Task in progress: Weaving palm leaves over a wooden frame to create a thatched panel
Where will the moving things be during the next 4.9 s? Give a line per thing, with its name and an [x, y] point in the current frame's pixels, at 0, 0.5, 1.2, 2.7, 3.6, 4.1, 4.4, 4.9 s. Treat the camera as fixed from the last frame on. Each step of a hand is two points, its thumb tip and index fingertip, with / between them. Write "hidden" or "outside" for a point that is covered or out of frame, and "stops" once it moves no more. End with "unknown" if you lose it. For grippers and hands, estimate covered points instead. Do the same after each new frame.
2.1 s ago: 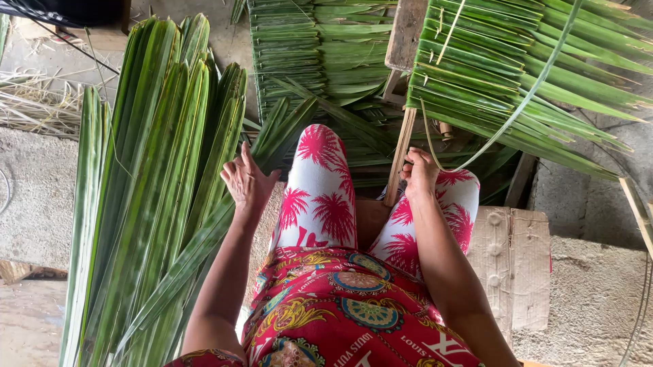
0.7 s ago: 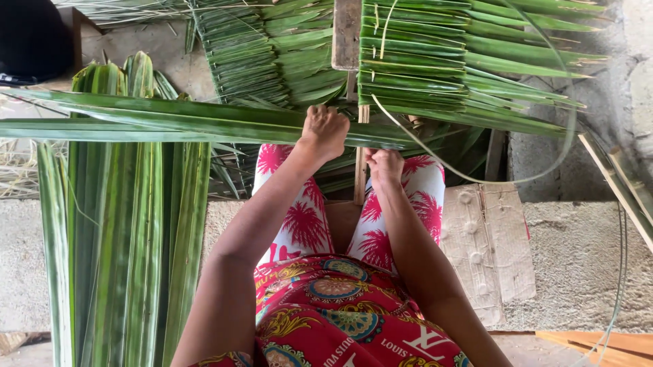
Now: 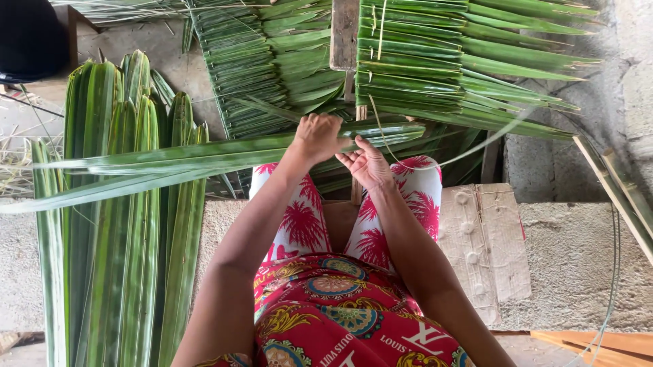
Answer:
pair of long green palm leaves: [230, 156] [238, 150] [244, 143] [285, 119] [296, 118] [294, 117] [295, 120] [383, 123]
left hand: [351, 144]/[335, 134] [318, 107]/[324, 110] [329, 115]/[333, 116] [354, 146]/[355, 117] [356, 139]/[358, 114] [345, 122]/[346, 112] [342, 124]/[338, 115] [358, 124]/[347, 126]
right hand: [357, 137]/[356, 138] [351, 143]/[350, 139] [347, 142]/[347, 140] [390, 127]/[394, 138] [372, 121]/[375, 134] [371, 120]/[375, 139] stops

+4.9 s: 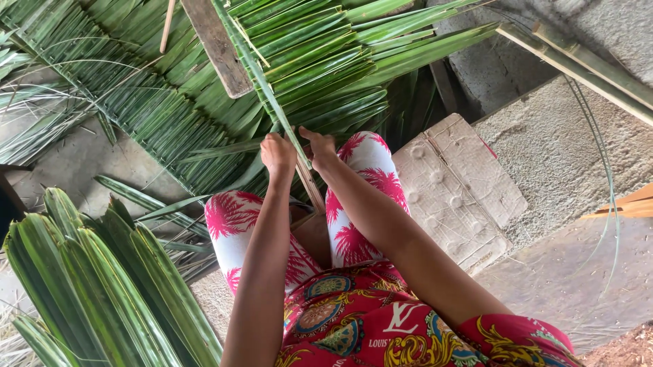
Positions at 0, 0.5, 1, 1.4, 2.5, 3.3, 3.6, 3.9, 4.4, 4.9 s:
pair of long green palm leaves: [311, 120] [314, 118] [327, 117] [326, 120] [335, 117] [336, 115] [333, 113] [333, 111] [332, 115] [331, 116]
left hand: [289, 134]/[281, 142] [284, 134]/[284, 142] [296, 127]/[291, 130] [296, 128]/[290, 132] [297, 124]/[293, 123] [293, 126]/[282, 118] [293, 126]/[279, 117] [292, 126]/[278, 114] [292, 126]/[294, 130] [289, 133]/[297, 145]
right hand: [299, 128]/[308, 139] [302, 129]/[313, 138] [311, 125]/[315, 144] [342, 109]/[338, 120] [344, 107]/[346, 129] [344, 105]/[349, 131] [341, 104]/[342, 127] [344, 103]/[344, 127] [342, 108]/[340, 129] [339, 103]/[341, 127]

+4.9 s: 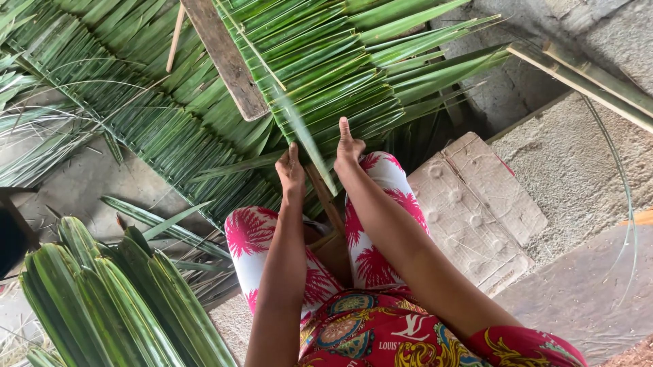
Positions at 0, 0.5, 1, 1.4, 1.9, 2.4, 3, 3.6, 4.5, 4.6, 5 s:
thatch panel on bamboo slats: [321, 63] [323, 59] [322, 62] [317, 56] [311, 46] [314, 51] [316, 57] [315, 59] [320, 58] stops
thin stitching strip: [276, 94] [276, 94] [276, 94] [276, 94] [241, 47] [245, 16] [116, 157] [365, 97] [280, 76] [281, 86] [313, 115]
left hand: [293, 146]/[301, 158] [294, 140]/[296, 158] [298, 142]/[297, 153] [295, 140]/[291, 157] [272, 87]/[270, 82] [262, 73]/[263, 76] [280, 123]/[283, 124] [287, 131]/[287, 132] [293, 145]/[293, 148] [293, 149]/[294, 153] [289, 158]/[287, 154]
right hand: [344, 116]/[346, 140] [341, 118]/[341, 143] [334, 120]/[336, 141] [309, 131]/[318, 147] [302, 129]/[321, 147] [301, 129]/[319, 146] [298, 124]/[317, 141] [297, 123]/[318, 139] [301, 124]/[315, 138] [300, 125]/[314, 138] [304, 117]/[310, 125]

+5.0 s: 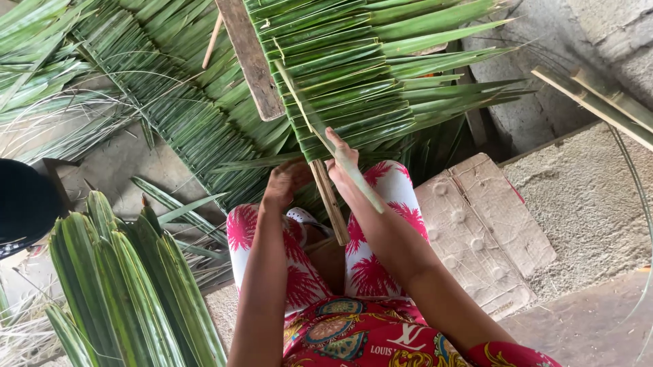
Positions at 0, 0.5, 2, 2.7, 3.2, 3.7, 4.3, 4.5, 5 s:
thatch panel on bamboo slats: [345, 69] [344, 69] [346, 63] [341, 56] [332, 51] [333, 53] [337, 56] [336, 61] [334, 55]
thin stitching strip: [316, 124] [318, 168] [278, 214] [133, 364] [260, 209] [289, 197] [214, 108] [237, 100] [220, 102]
left hand: [306, 162]/[304, 158] [306, 162]/[311, 164] [296, 151]/[300, 147] [310, 188]/[311, 188] [127, 309]/[153, 300] outside [306, 111]/[302, 109] [309, 115]/[305, 114] [296, 122]/[296, 115]
right hand: [323, 124]/[329, 132] [318, 125]/[331, 140] [323, 131]/[336, 146] [327, 125]/[337, 136] [327, 146]/[326, 151] [317, 141]/[322, 143] [323, 141]/[334, 155] stops

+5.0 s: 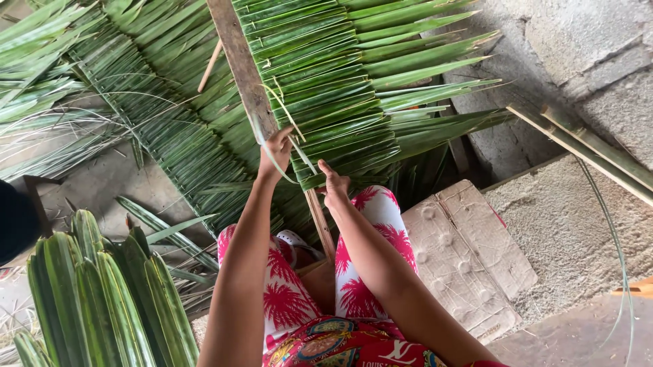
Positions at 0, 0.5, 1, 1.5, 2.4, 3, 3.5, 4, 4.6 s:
thatch panel on bamboo slats: [332, 84] [328, 78] [329, 79] [331, 88] [338, 93] [338, 93] [337, 94] [336, 90] [337, 45]
thin stitching strip: [253, 117] [275, 134] [279, 142] [318, 253] [286, 98] [360, 119] [379, 119] [318, 124] [281, 100]
left hand: [295, 141]/[296, 135] [309, 178]/[309, 173] [314, 193]/[312, 198] [333, 289]/[343, 287] [313, 177]/[320, 176] [337, 250]/[341, 251] [346, 264]/[349, 263] [337, 266]/[345, 251] [323, 204]/[326, 203]
right hand: [317, 159]/[327, 172] [317, 156]/[323, 171] [311, 154]/[323, 169] [314, 156]/[318, 160] [311, 151]/[323, 163] [312, 148]/[339, 162] [311, 151]/[341, 165] [317, 146]/[339, 159] [340, 141]/[343, 149]

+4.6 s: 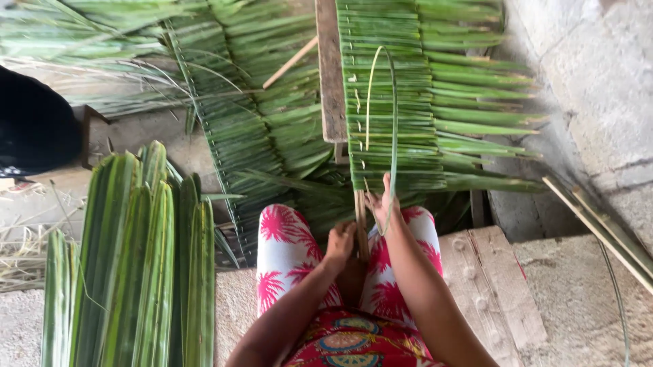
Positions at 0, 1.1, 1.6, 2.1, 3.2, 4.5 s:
thatch panel on bamboo slats: [408, 92] hidden hidden [390, 30] [386, 25] [385, 75]

